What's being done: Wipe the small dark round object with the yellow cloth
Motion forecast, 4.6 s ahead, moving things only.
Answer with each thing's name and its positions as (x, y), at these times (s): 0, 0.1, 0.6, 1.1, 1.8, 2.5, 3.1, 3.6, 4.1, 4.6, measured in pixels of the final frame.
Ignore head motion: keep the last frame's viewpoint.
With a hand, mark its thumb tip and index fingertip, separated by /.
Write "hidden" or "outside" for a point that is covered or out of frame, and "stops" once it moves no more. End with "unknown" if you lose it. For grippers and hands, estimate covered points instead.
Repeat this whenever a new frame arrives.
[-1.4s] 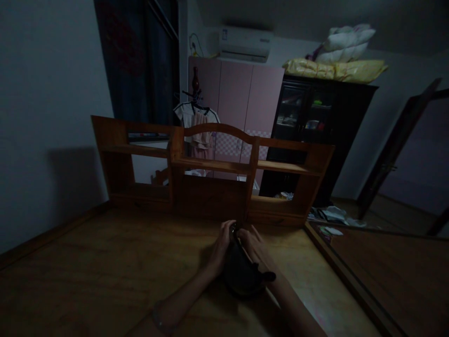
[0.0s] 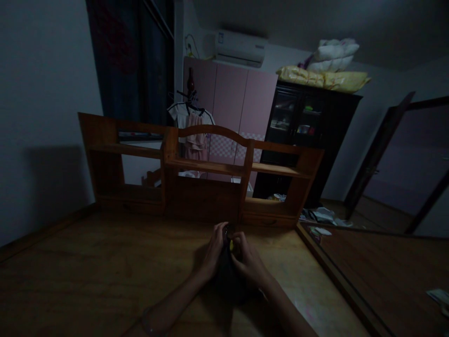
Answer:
yellow cloth with dark grey back: (232, 276) (232, 276) (235, 279) (235, 280) (235, 280) (234, 282) stops
left hand: (223, 240)/(228, 225) (222, 239)/(228, 224) (227, 238)/(229, 225) (229, 240)/(230, 224) (229, 240)/(231, 224) (228, 239)/(230, 223) (230, 240)/(232, 223) (230, 240)/(233, 224) stops

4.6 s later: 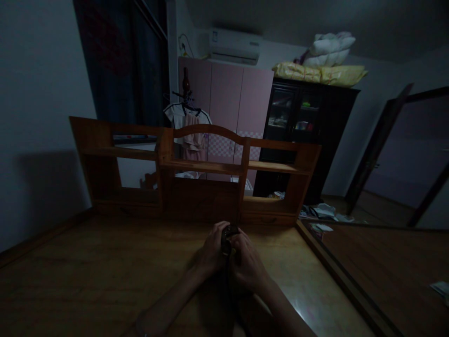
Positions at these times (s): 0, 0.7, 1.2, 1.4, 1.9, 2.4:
small dark round dish: (229, 236) (251, 230) (262, 226) (261, 226) (258, 229) (258, 229)
yellow cloth with dark grey back: (231, 286) hidden hidden hidden (299, 295) (294, 294)

